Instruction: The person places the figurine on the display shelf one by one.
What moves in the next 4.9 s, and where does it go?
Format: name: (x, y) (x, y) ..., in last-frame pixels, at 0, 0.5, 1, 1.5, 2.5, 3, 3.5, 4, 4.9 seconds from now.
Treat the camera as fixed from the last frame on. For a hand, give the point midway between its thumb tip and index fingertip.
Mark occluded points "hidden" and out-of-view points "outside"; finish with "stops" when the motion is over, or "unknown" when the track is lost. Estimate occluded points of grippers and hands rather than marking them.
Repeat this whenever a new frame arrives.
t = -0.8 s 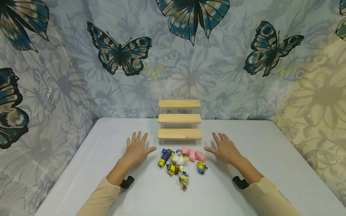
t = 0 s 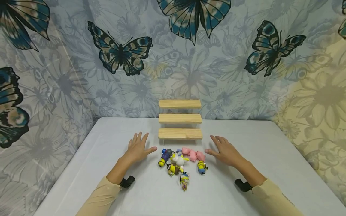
yellow minion figurine in blue overalls: (202, 167) (202, 167) (202, 167) (202, 167) (200, 168) (199, 169) (196, 169) (195, 169) (198, 155)
right hand: (213, 143) (212, 145) (211, 149) (209, 155) (206, 166) (204, 168) (201, 170) (200, 170) (202, 156)

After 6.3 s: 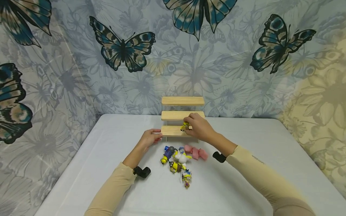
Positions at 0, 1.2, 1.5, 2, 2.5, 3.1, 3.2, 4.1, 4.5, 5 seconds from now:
yellow minion figurine in blue overalls: (185, 126) (169, 127) stops
right hand: (189, 128) (173, 126) (172, 127) (170, 128) (171, 126) (189, 129) (192, 132) (205, 155) (209, 153) (209, 150)

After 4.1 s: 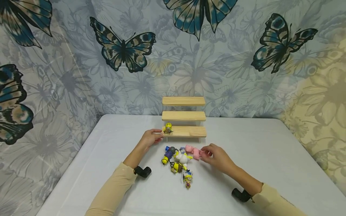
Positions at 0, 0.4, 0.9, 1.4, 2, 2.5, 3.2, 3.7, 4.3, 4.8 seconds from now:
pink pig figurine: (204, 155) (205, 153) (205, 154) (206, 153) (207, 152) (206, 145) (198, 135) (190, 129) (181, 128) (179, 129)
right hand: (206, 155) (210, 153) (210, 150) (208, 155) (210, 154) (208, 147) (201, 138) (192, 133) (182, 131) (181, 130)

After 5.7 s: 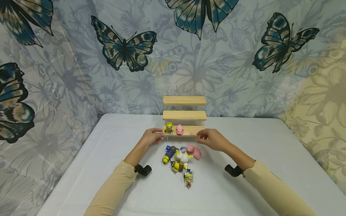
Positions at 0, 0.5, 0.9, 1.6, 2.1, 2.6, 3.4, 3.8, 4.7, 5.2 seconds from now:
pink pig figurine: (197, 153) (197, 153) (197, 154) (198, 154) (201, 145) (200, 136) (193, 129) stops
right hand: (202, 139) (203, 151) (202, 153) (201, 154) (205, 147) (204, 138) (197, 131) (195, 131) (200, 134) (197, 140)

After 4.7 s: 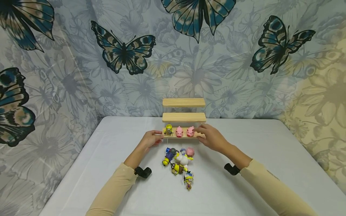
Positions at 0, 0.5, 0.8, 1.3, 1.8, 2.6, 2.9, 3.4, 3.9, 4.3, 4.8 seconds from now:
pink pig figurine: (190, 152) (190, 152) (190, 152) (190, 151) (190, 151) (193, 147) (193, 147) (193, 148) (198, 143) (199, 139) (200, 135)
right hand: (199, 135) (197, 142) (194, 149) (192, 154) (192, 156) (197, 148) (197, 146) (199, 147) (202, 145) (204, 139) (205, 134)

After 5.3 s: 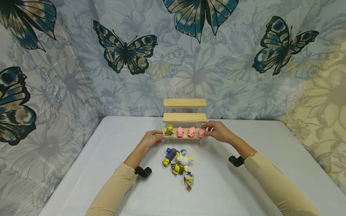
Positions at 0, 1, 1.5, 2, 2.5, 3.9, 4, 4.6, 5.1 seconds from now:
right hand: (207, 132) (207, 130) (210, 130) (211, 133) (205, 144) (195, 163) (194, 163) (192, 163) (191, 162)

